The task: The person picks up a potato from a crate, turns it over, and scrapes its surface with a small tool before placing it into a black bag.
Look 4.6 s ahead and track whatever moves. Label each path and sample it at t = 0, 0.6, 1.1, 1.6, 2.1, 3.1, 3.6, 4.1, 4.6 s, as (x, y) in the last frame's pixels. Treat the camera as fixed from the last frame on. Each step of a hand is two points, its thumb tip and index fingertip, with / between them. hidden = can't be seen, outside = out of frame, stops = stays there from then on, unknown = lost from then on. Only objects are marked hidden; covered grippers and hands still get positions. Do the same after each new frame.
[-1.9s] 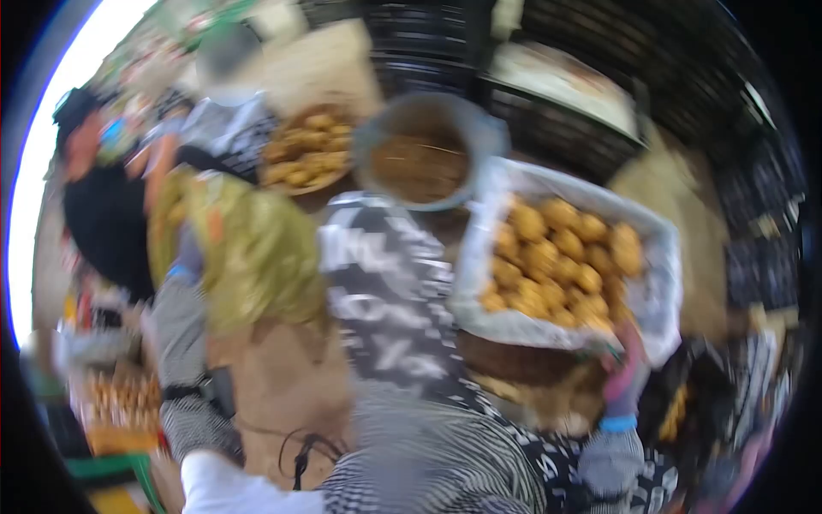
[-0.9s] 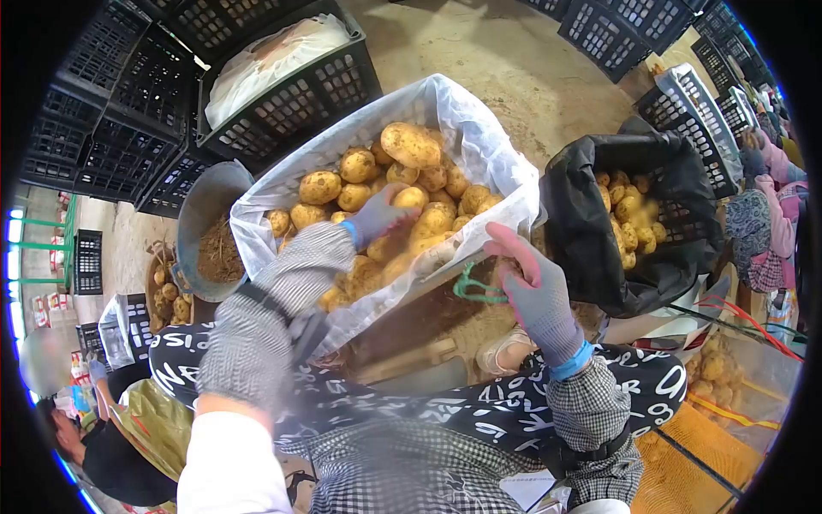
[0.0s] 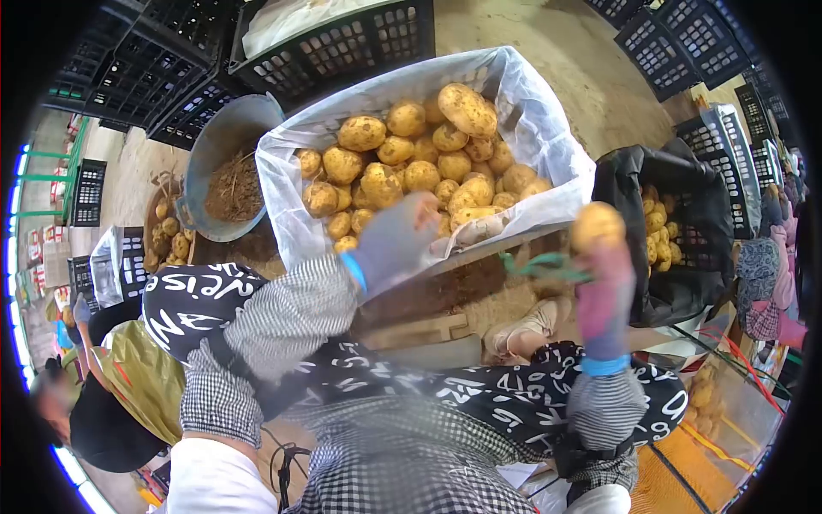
yellow potato: (396, 150) (422, 155) (483, 274) (476, 281) (480, 293) hidden hidden hidden hidden
yellow potato: (421, 176) (421, 176) (421, 176) (421, 176) (421, 176) (424, 171) (462, 260) (456, 276) (452, 271)
small scraper with green cord: (572, 266) (605, 249) (556, 289) (494, 333) (502, 335) (593, 261) hidden hidden hidden
left hand: (438, 218)/(430, 208) (433, 163)/(418, 145) (488, 289)/(480, 226) (464, 278)/(477, 237) (470, 287)/(479, 253) (426, 182)/(414, 149) (458, 269)/(468, 232) (432, 237)/(468, 260) (425, 246)/(458, 270)
right hand: (592, 244)/(590, 220) (620, 246)/(625, 213) (476, 302)/(500, 233) (506, 281)/(471, 272) (520, 264)/(476, 272) (616, 247)/(604, 222) (464, 311)/(496, 229) (460, 286)/(478, 233) (460, 281)/(481, 232)

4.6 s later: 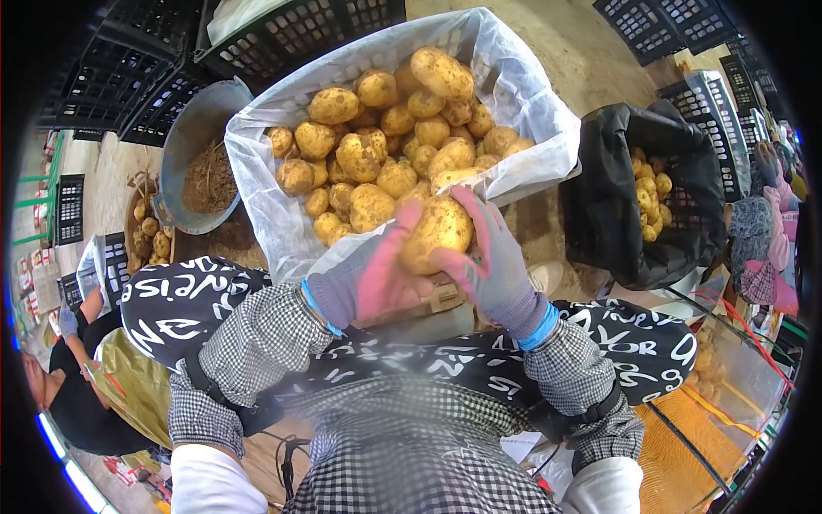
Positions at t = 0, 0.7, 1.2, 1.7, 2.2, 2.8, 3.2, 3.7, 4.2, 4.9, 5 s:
yellow potato: (435, 234) (436, 221) (443, 232) (662, 182) hidden hidden hidden hidden hidden hidden hidden
yellow potato: (334, 105) (334, 105) (334, 105) (334, 105) (330, 103) (432, 165) (449, 217) (447, 210) (448, 236) stops
small scraper with green cord: hidden hidden hidden (627, 224) (526, 234) hidden hidden hidden hidden hidden hidden
left hand: (403, 209)/(442, 234) (442, 260)/(443, 182) (437, 247)/(454, 200) (374, 120)/(362, 89) (378, 114)/(384, 82) (435, 159)/(412, 152) (433, 206)/(441, 179) (446, 245)/(445, 177) (453, 271)/(449, 195) (458, 235)/(446, 217) (450, 228)/(438, 216)
right hand: (444, 242)/(463, 189) (457, 266)/(465, 183) (450, 274)/(464, 191) (668, 200)/(649, 179) (534, 234)/(524, 195) (481, 236)/(506, 179) (445, 267)/(468, 180) (470, 246)/(486, 174) (484, 233)/(473, 199) (439, 275)/(461, 199) (436, 278)/(459, 200)

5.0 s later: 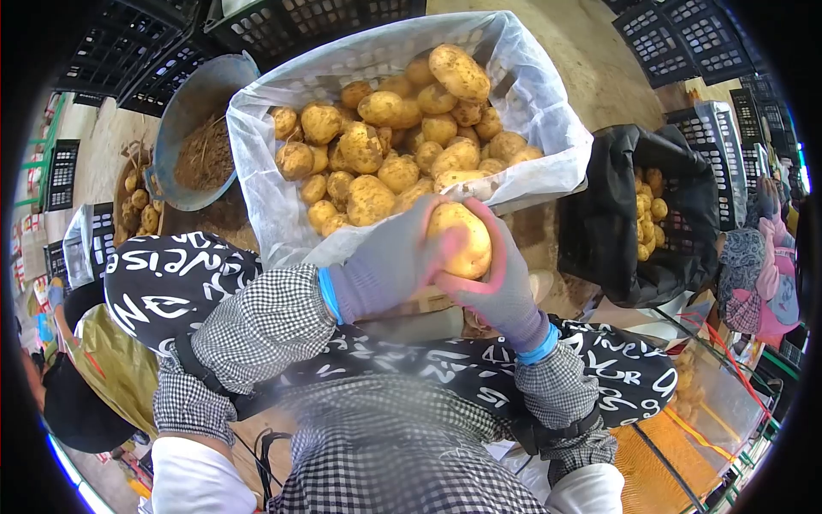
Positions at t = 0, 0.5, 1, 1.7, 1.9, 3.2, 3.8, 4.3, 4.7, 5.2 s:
yellow potato: (459, 240) (466, 230) (469, 232) (483, 236) (506, 234) hidden hidden hidden hidden hidden
yellow potato: (383, 108) (383, 108) (383, 108) (383, 108) (383, 108) (450, 241) (454, 240) (442, 220) (445, 225) (447, 227)
small scraper with green cord: hidden (490, 310) hidden hidden hidden hidden (487, 223) (502, 222) (493, 221) (493, 218)
left hand: (461, 233)/(445, 218) (463, 274)/(459, 180) (470, 252)/(468, 192) (474, 274)/(474, 198) (470, 228)/(475, 177) (461, 243)/(455, 195) (462, 224)/(456, 196) (459, 247)/(446, 188) (460, 243)/(443, 199) (461, 244)/(449, 198)
right hand: (440, 281)/(470, 204) (507, 237)/(477, 205) (504, 226)/(476, 211) (525, 215)/(475, 209) (556, 214)/(503, 207) (433, 275)/(462, 206) (484, 242)/(471, 212) (515, 226)/(521, 190) (495, 237)/(499, 203) (498, 235)/(502, 202)

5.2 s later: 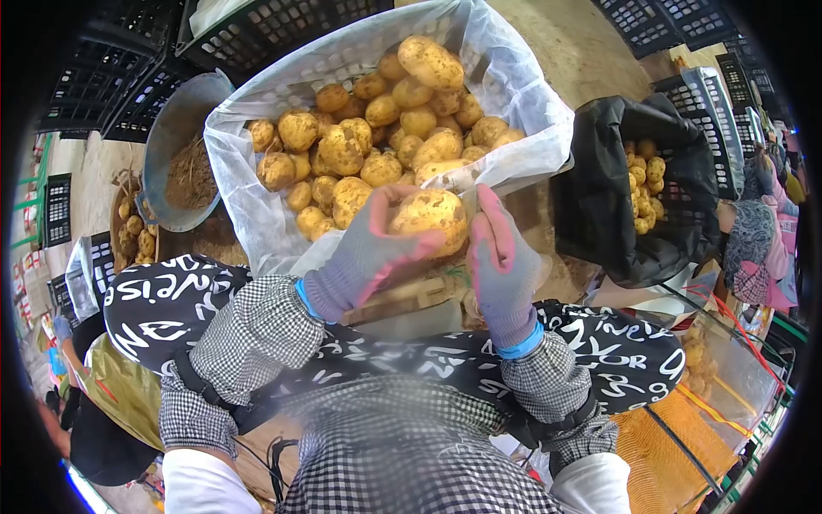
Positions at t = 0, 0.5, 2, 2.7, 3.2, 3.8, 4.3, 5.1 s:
yellow potato: (429, 222) (420, 227) (444, 245) (430, 235) (436, 256) (556, 198) hidden hidden
yellow potato: (343, 148) (343, 148) (343, 148) (343, 148) (343, 148) (343, 148) (357, 128) (432, 216)
small scraper with green cord: (471, 209) (439, 218) hidden (463, 183) (458, 197) (520, 262) (588, 163) (458, 181)
left hand: (437, 241)/(424, 194) (434, 244)/(420, 201) (422, 264)/(438, 212) (437, 274)/(434, 191) (429, 292)/(446, 224) (388, 185)/(380, 149) (383, 140)/(347, 107) (388, 165)/(422, 161)
right hand: (478, 226)/(480, 192) (453, 239)/(454, 203) (494, 227)/(436, 206) (446, 249)/(447, 202) (463, 232)/(457, 215) (598, 189)/(561, 173) (579, 189)/(580, 159) (450, 258)/(440, 189)

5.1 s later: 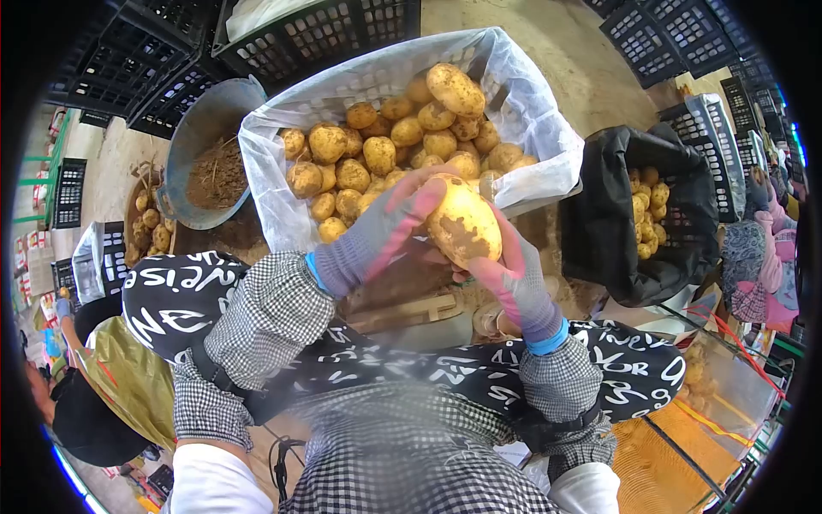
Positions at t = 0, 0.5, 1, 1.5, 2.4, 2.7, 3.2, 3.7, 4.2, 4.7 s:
yellow potato: (462, 222) (458, 208) (459, 216) (454, 217) (444, 221) (452, 211) (484, 216) (491, 226) (469, 230) (471, 223)
small scraper with green cord: (487, 193) (511, 207) (483, 213) (479, 211) (471, 212) hidden hidden hidden hidden hidden
left hand: (431, 174)/(454, 176) (424, 185)/(445, 176) (437, 199)/(450, 194) (432, 201)/(446, 197) (410, 193)/(449, 206) (412, 183)/(441, 192) (484, 262)/(468, 174) (451, 226)/(469, 196) (449, 218)/(455, 194) (473, 250)/(451, 175)
right hand: (481, 254)/(469, 201) (512, 232)/(520, 186) (491, 234)/(500, 194) (494, 230)/(491, 196) (480, 238)/(480, 199) (503, 233)/(504, 199) (525, 226)/(502, 187) (515, 263)/(511, 184) (457, 272)/(489, 198) (468, 270)/(512, 191)

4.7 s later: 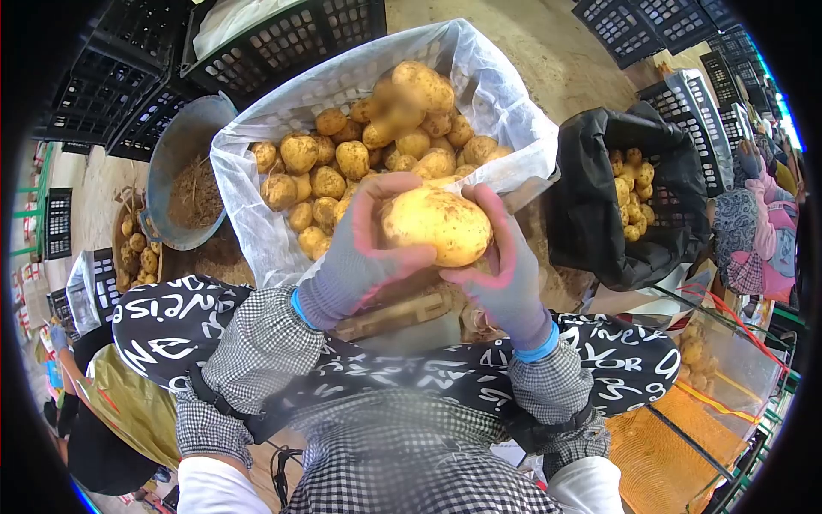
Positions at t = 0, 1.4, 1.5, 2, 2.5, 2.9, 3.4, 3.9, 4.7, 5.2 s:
large yellow potato: hidden (356, 220) (353, 218) (392, 209) (428, 236) (422, 235) (415, 237) (426, 243) (425, 247) (414, 229)
small scraper with green cord: hidden hidden hidden (456, 219) (499, 194) (479, 178) (464, 185) (472, 184) (473, 199) (431, 231)
left hand: (436, 256)/(412, 179) (376, 215)/(343, 191) (368, 210)/(337, 190) (351, 178)/(374, 163) (420, 284)/(409, 183) (401, 254)/(398, 188) (405, 254)/(407, 199) (422, 275)/(422, 205) (385, 199)/(434, 215) (387, 213)/(403, 192)
right hand: (437, 275)/(480, 188) (638, 200)/(617, 173) (617, 201)/(593, 174) (434, 266)/(437, 211) (434, 291)/(466, 188) (420, 292)/(457, 190) (452, 268)/(457, 196) (428, 291)/(454, 202) (439, 274)/(447, 215) (452, 263)/(449, 217)

